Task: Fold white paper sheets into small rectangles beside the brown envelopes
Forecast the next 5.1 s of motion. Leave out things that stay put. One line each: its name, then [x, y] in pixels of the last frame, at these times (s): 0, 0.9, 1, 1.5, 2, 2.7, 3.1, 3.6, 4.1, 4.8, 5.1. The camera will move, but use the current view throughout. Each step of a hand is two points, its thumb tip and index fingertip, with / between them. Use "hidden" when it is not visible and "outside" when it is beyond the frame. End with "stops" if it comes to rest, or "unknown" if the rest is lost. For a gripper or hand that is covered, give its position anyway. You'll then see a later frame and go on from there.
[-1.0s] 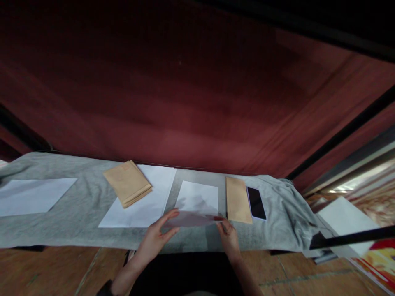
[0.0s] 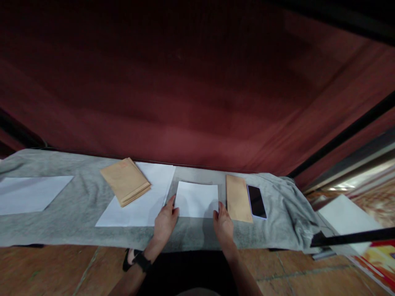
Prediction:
left hand: [175, 209]/[174, 197] [191, 203]/[193, 193] [191, 202]/[192, 191] [189, 197]/[184, 187] [197, 198]/[194, 188] [187, 199]/[186, 189] [188, 199]/[186, 189] [190, 203]/[187, 191] [194, 220]/[192, 205] [186, 218]/[182, 204] [206, 210]/[204, 198]
right hand: [217, 212]/[218, 204] [196, 201]/[197, 192] [198, 200]/[199, 190] [207, 200]/[213, 190] [208, 200]/[213, 190] [191, 196]/[194, 188] [204, 198]/[209, 188] [209, 201]/[214, 191] [206, 204]/[209, 193] [207, 223]/[212, 209] [208, 223]/[211, 208]

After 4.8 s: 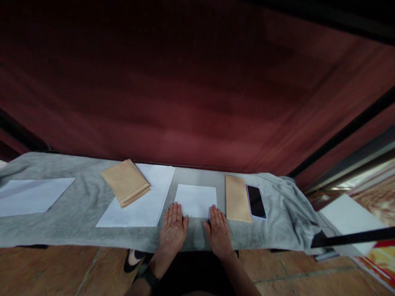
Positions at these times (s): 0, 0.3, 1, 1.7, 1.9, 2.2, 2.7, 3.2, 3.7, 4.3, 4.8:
left hand: [186, 219]/[181, 205] [206, 210]/[203, 198] [191, 200]/[187, 190] [190, 200]/[187, 189] [190, 200]/[187, 189] [190, 200]/[187, 189] [187, 204]/[183, 192] [196, 221]/[199, 207] [187, 222]/[184, 207] [191, 226]/[194, 212] [197, 224]/[200, 210]
right hand: [206, 224]/[211, 209] [207, 223]/[210, 209] [206, 218]/[209, 206] [203, 198]/[208, 188] [206, 198]/[212, 189] [207, 205]/[210, 194] [204, 224]/[210, 209] [205, 225]/[211, 210] [204, 226]/[211, 210] [198, 227]/[200, 213] [204, 227]/[208, 212]

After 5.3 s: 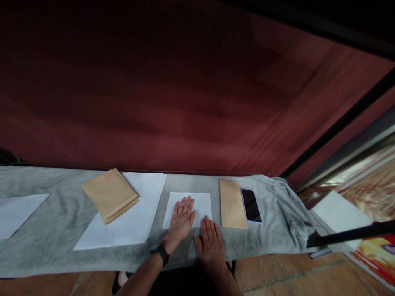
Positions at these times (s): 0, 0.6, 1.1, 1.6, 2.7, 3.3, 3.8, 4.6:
left hand: [193, 213]/[193, 201] [181, 211]/[176, 199] [172, 213]/[168, 205] [174, 217]/[172, 217] [172, 207]/[167, 193] [190, 220]/[190, 207] [185, 211]/[186, 199] [192, 215]/[189, 202]
right hand: [198, 238]/[203, 221] [198, 238]/[202, 220] [198, 238]/[202, 221] [191, 234]/[192, 217] [207, 222]/[211, 214] [195, 219]/[193, 209] [192, 211]/[193, 200] [197, 212]/[200, 200]

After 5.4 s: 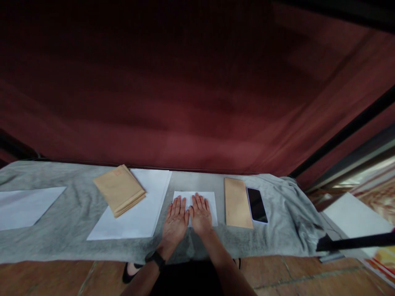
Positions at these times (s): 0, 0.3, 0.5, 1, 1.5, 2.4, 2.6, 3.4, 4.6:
left hand: [186, 213]/[184, 201] [185, 213]/[183, 199] [186, 213]/[183, 199] [185, 213]/[182, 199] [201, 210]/[200, 198] [185, 209]/[184, 197] [186, 208]/[184, 196] [185, 214]/[180, 200] [188, 212]/[184, 199]
right hand: [191, 207]/[192, 197] [197, 208]/[200, 197] [201, 211]/[205, 199] [206, 219]/[210, 206] [206, 219]/[210, 206] [192, 204]/[196, 194] [200, 202]/[205, 192] [201, 226]/[209, 211] [201, 203]/[206, 193]

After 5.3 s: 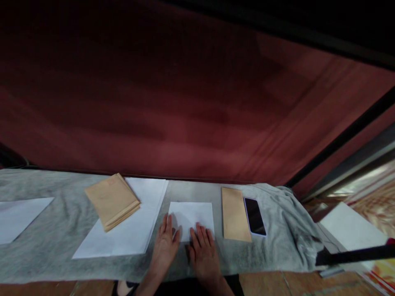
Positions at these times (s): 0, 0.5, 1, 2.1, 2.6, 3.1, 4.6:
left hand: [176, 229]/[171, 215] [178, 231]/[176, 226] [172, 227]/[174, 220] [181, 242]/[175, 234] [195, 235]/[194, 223] [177, 248]/[178, 234] [174, 223]/[173, 228]
right hand: [191, 244]/[193, 227] [193, 245]/[189, 228] [205, 218]/[201, 216] [213, 256]/[200, 234] [212, 257]/[198, 237] [209, 247]/[200, 238] [207, 221]/[206, 214]

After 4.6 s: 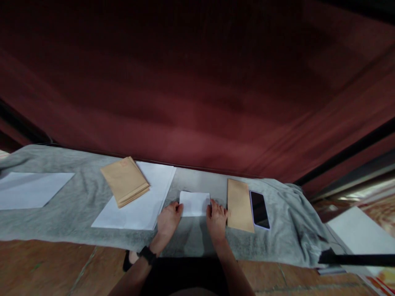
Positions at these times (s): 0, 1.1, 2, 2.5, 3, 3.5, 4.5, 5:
white paper sheet: [195, 204] [195, 205] [195, 204] [194, 205] [199, 193] [197, 206] stops
left hand: [180, 206]/[178, 211] [179, 206]/[178, 206] [189, 216]/[189, 203] [197, 220]/[204, 209] [192, 199]/[194, 201] [183, 211]/[182, 204] [195, 214]/[191, 199] [133, 196]/[134, 187]
right hand: [211, 208]/[211, 202] [195, 222]/[197, 208] [207, 221]/[209, 208] [213, 222]/[210, 208] unknown

